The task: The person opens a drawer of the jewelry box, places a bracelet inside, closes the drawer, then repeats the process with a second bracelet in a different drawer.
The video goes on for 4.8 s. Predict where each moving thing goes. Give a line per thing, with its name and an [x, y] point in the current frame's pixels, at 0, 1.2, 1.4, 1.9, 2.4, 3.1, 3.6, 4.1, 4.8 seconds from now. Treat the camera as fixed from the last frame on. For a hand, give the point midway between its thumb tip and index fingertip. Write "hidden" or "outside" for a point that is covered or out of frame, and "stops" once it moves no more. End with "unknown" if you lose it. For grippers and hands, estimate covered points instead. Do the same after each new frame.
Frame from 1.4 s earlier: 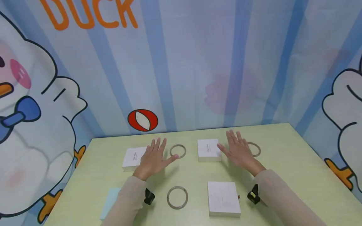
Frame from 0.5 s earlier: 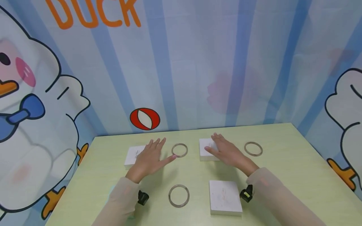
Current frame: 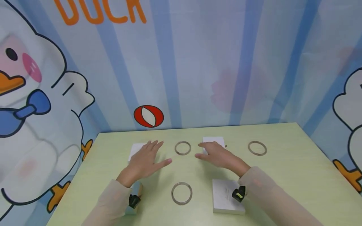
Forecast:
left hand: [167, 148] [145, 178] [142, 182] [136, 189] stops
right hand: [195, 147] [166, 171] [162, 174] [156, 183] [150, 186] [146, 188] [145, 190] stops

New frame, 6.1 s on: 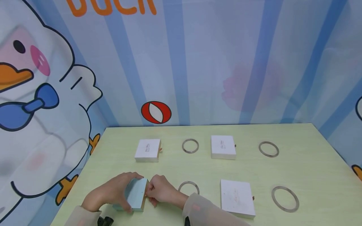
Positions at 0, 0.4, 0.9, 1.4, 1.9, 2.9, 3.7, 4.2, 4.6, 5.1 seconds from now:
right hand: [150, 190] [152, 190] [153, 190] [153, 190] [154, 190] [155, 190] [157, 190] [159, 190] stops

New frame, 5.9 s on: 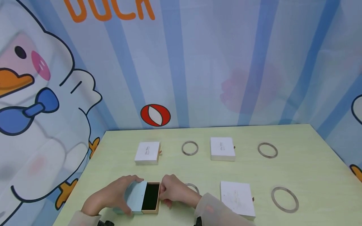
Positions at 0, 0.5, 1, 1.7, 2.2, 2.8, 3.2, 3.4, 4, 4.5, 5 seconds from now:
right hand: [163, 192] [164, 192] [165, 192] [165, 192] [165, 192] [167, 192] [167, 192] [168, 192] stops

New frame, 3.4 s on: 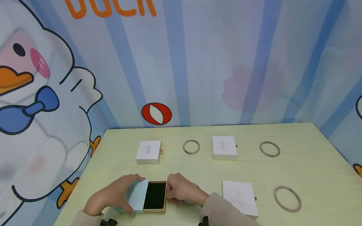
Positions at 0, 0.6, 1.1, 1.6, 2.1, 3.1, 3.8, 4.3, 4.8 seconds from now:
right hand: [170, 191] [171, 191] [172, 190] [173, 191] [173, 191] [175, 184] [181, 186] [183, 190] [186, 191]

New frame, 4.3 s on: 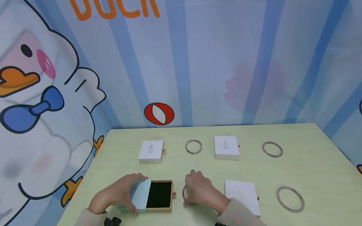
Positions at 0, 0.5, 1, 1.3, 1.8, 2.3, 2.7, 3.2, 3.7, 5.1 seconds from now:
silver bangle bracelet: [193, 194] [193, 194] [193, 194] [192, 194] [193, 193] [192, 190] [190, 188] [185, 188] [178, 189] [167, 192]
right hand: [185, 190] [189, 191] [189, 191] [188, 191] [189, 190] [188, 188] [186, 187] [183, 188] [178, 189] [166, 192]

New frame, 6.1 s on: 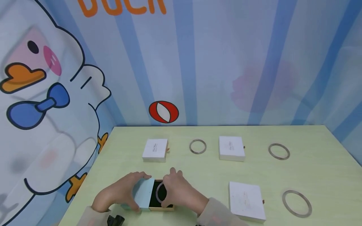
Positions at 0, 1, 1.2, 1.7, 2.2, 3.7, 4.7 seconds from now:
right hand: [166, 192] [162, 193] [161, 193] [161, 192] [161, 193] [177, 179] [178, 184]

